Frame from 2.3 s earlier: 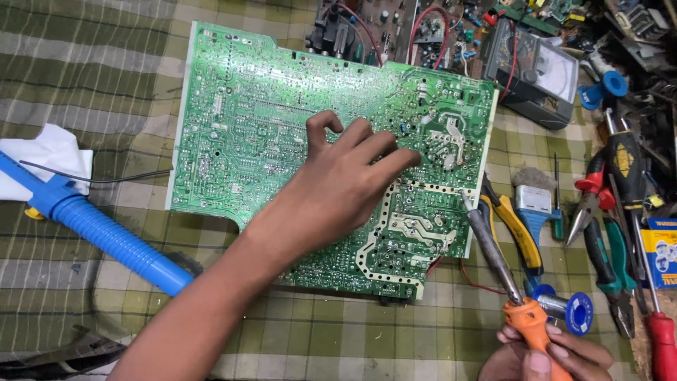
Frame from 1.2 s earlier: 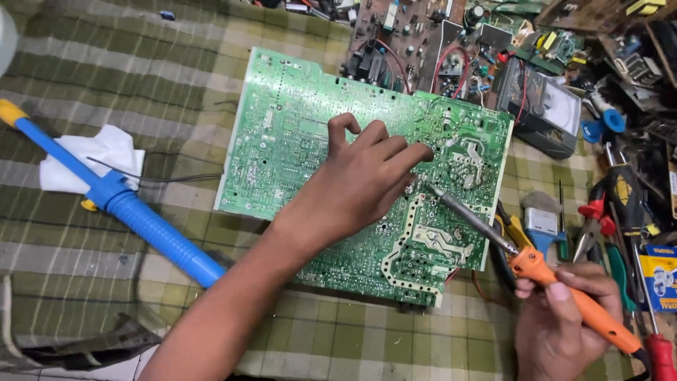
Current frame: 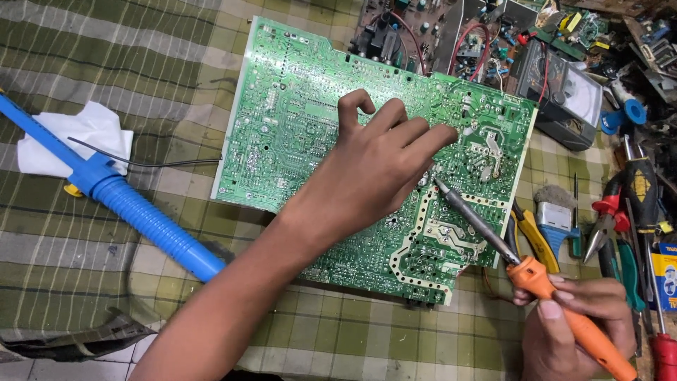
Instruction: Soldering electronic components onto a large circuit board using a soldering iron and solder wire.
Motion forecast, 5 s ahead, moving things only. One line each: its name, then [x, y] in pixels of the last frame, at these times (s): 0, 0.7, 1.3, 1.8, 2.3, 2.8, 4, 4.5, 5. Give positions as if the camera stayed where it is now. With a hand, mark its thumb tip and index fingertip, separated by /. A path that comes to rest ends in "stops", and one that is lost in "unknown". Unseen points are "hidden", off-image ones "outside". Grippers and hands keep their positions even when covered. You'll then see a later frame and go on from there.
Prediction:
right hand: [548, 299]/[564, 301] [536, 301]/[550, 305] [535, 302]/[550, 307] [535, 303]/[547, 307] [537, 303]/[553, 310] [540, 304]/[555, 310] stops

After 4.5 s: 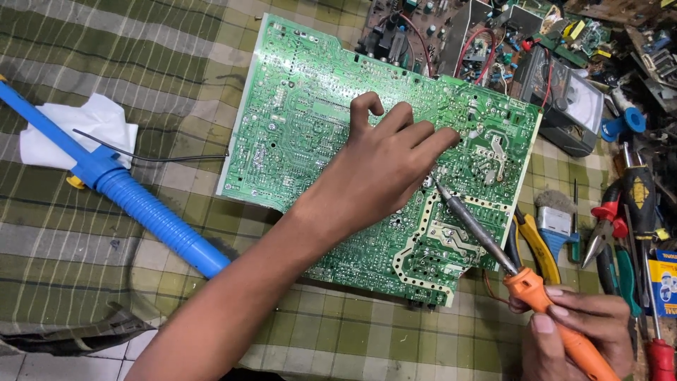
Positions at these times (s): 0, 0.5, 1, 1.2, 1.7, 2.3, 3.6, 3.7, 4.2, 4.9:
orange-handled soldering iron: [525, 284] [525, 284] [525, 283] [526, 282] [522, 283] [523, 283] [550, 286] stops
right hand: [546, 309]/[556, 316] [547, 307]/[558, 316] [545, 309]/[559, 317] [547, 308]/[562, 314] [544, 309]/[557, 315] [544, 309]/[559, 315] [580, 307]/[589, 320] [581, 315]/[593, 324] stops

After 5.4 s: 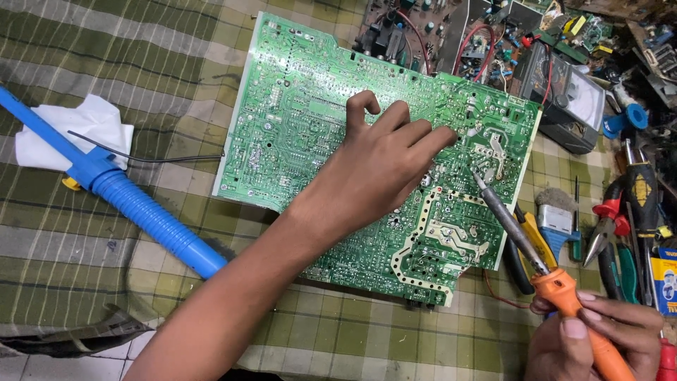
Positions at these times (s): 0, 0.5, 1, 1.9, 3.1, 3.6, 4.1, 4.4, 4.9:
orange-handled soldering iron: [553, 284] [552, 283] [553, 284] [573, 292] [625, 270] [590, 272] [587, 276] [583, 278] [554, 303]
left hand: [413, 165]/[446, 141] [413, 164]/[446, 139] [418, 165]/[443, 140] [413, 152]/[436, 136] [454, 190]/[449, 159] [450, 195]/[449, 190] [447, 208]/[454, 190] [444, 207]/[443, 194] [438, 217]/[440, 196]
right hand: [579, 317]/[594, 324] [579, 313]/[592, 323] [583, 313]/[592, 323] [598, 324]/[606, 330] [650, 301]/[664, 305] [620, 305]/[631, 307] [613, 308]/[624, 310] [608, 309]/[621, 315] [580, 335]/[585, 342]

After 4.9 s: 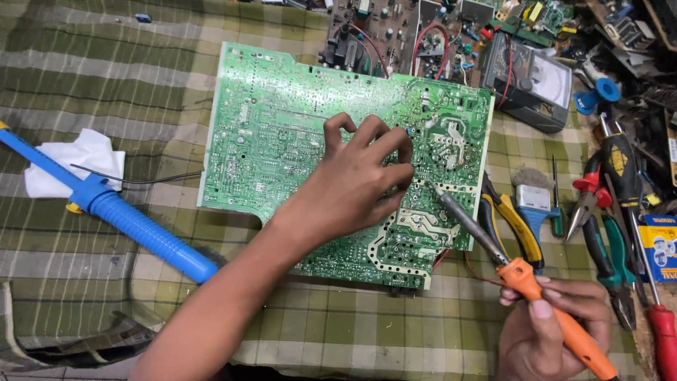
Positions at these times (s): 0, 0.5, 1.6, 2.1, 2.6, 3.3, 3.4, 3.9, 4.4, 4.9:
orange-handled soldering iron: [516, 273] [511, 279] [501, 279] [541, 281] [627, 351] [675, 354] outside [660, 354] outside outside
blue spool of solder wire: hidden hidden hidden hidden [552, 289] [552, 289] [554, 287] [563, 302] [446, 377] outside
left hand: [399, 204]/[398, 184] [396, 206]/[392, 187] [397, 206]/[399, 186] [396, 191]/[400, 167] [399, 172]/[406, 159] [532, 354]/[601, 351] [525, 335]/[593, 336] [563, 372]/[599, 354] outside outside
right hand: [540, 300]/[547, 306] [537, 306]/[546, 309] [523, 303]/[535, 308] [558, 317]/[573, 316] [627, 352]/[617, 339] outside [667, 328]/[665, 333] [669, 335]/[666, 340] outside outside

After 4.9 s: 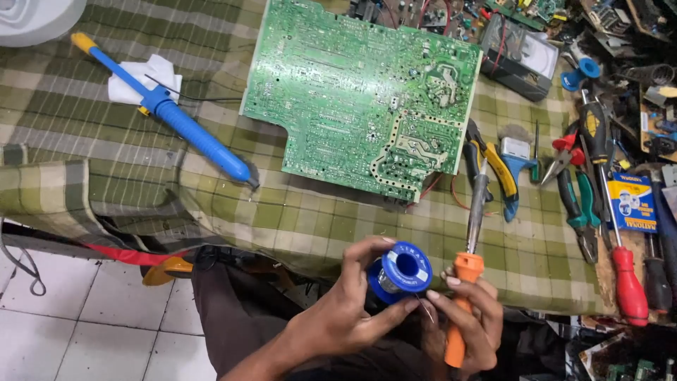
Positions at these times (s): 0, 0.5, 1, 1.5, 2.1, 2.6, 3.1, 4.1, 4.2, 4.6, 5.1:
orange-handled soldering iron: [469, 266] [485, 249] [492, 184] [460, 186] [459, 183] stops
blue spool of solder wire: [397, 275] [391, 280] [406, 78] [396, 110] [397, 110] [395, 107] [396, 108] [397, 107] [398, 107] [399, 107] [391, 100]
left hand: [412, 308]/[390, 246] [391, 299]/[391, 239] [411, 95]/[429, 42] [394, 101]/[406, 45] [391, 101]/[403, 53] [388, 97]/[401, 49] [390, 98]/[401, 50] [390, 97]/[401, 50] [390, 98]/[401, 50] [391, 99]/[401, 50] [387, 93]/[396, 41]
right hand: [423, 303]/[433, 292] [460, 289]/[460, 286] [498, 212]/[513, 210] [475, 202]/[482, 211] [470, 198]/[479, 210] stops

